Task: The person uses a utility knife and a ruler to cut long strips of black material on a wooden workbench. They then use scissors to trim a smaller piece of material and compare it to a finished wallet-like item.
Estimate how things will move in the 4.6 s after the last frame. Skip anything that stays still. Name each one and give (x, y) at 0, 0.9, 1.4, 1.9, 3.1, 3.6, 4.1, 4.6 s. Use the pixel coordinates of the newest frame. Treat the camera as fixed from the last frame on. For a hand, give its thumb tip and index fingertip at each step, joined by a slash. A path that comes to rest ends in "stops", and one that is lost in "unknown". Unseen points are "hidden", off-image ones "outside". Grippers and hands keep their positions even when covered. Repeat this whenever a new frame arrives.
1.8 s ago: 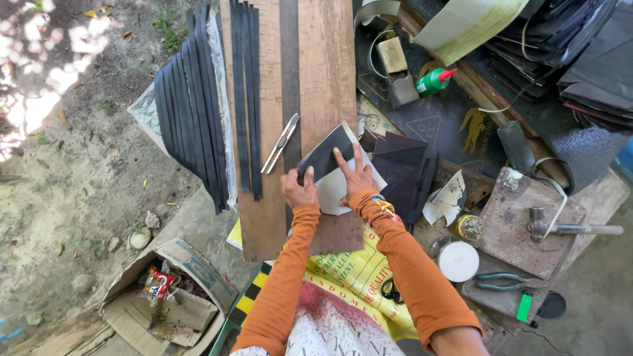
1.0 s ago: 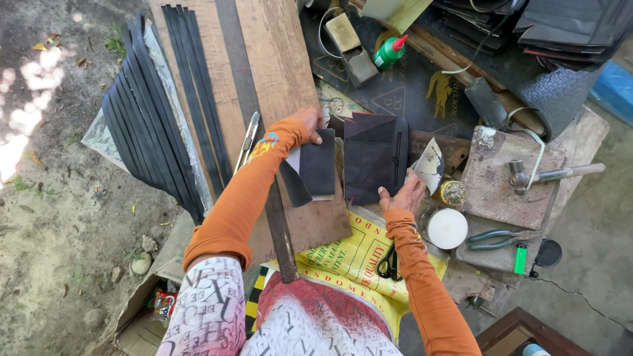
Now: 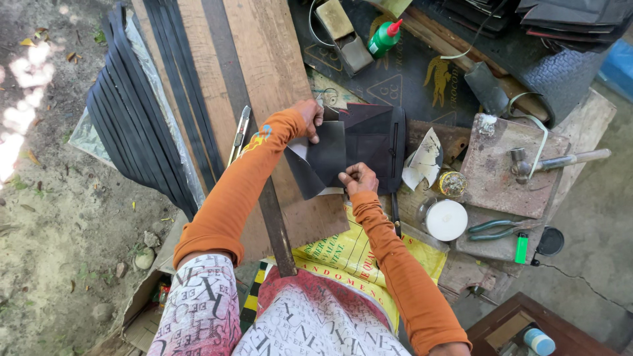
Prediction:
small black leather piece: (328, 151) (356, 271) (344, 264) (338, 261) (338, 263) (338, 262) (346, 258) (384, 218)
larger black sheet with white backing: (304, 172) (315, 158) (317, 159) (317, 157) (320, 157) (319, 157) (315, 152) (301, 162)
left hand: (314, 140)/(312, 124) (310, 131)/(323, 127) (312, 131)/(324, 127) (312, 131)/(325, 128) (314, 131)/(326, 130) (314, 131)/(326, 130) (305, 123)/(323, 115) (275, 157)/(275, 144)
right hand: (343, 175)/(348, 173) (350, 238)/(342, 207) (342, 230)/(354, 189) (337, 230)/(342, 192) (339, 229)/(343, 191) (338, 229)/(342, 191) (343, 229)/(340, 204) (389, 213)/(391, 183)

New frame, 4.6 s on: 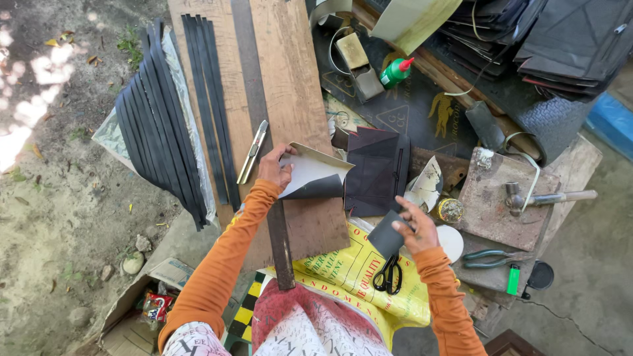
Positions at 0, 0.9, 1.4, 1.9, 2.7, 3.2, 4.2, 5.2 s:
small black leather piece: (388, 234) (330, 156) (305, 68) (303, 56) stops
larger black sheet with white backing: (315, 173) (310, 187) (304, 188) (313, 190) (298, 181) (304, 182) (326, 190) (309, 128)
left hand: (290, 166)/(292, 153) (317, 160)/(306, 137) (293, 78)/(274, 62) (278, 191)/(285, 190) (257, 153)/(260, 150) (263, 172)/(269, 163) (289, 209)/(293, 182) (282, 166)/(283, 134)
right hand: (394, 228)/(397, 199) (345, 174)/(365, 142) (334, 206)/(333, 187) (337, 209)/(331, 193) (332, 204)/(337, 201) (331, 212)/(323, 197) (318, 226)/(324, 186) (289, 153)/(298, 122)

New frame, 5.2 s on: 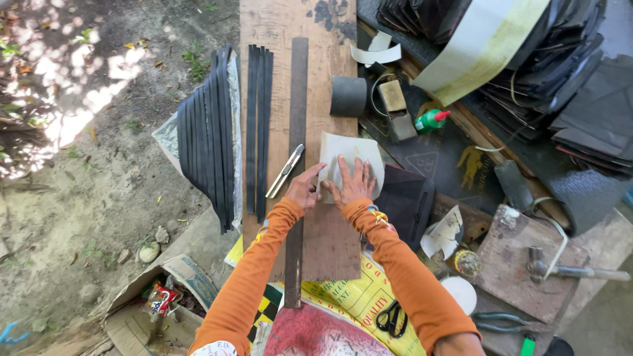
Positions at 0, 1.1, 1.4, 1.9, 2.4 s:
small black leather piece: (348, 96) (362, 102) (321, 116) (285, 184) (286, 174)
left hand: (317, 197)/(324, 167) (362, 99)/(352, 83) (318, 116)/(317, 93) (282, 188)/(278, 163) (285, 180)/(282, 150)
right hand: (327, 186)/(340, 159) (326, 191)/(343, 157) (327, 191)/(343, 157) (319, 200)/(322, 153) (314, 187)/(316, 148)

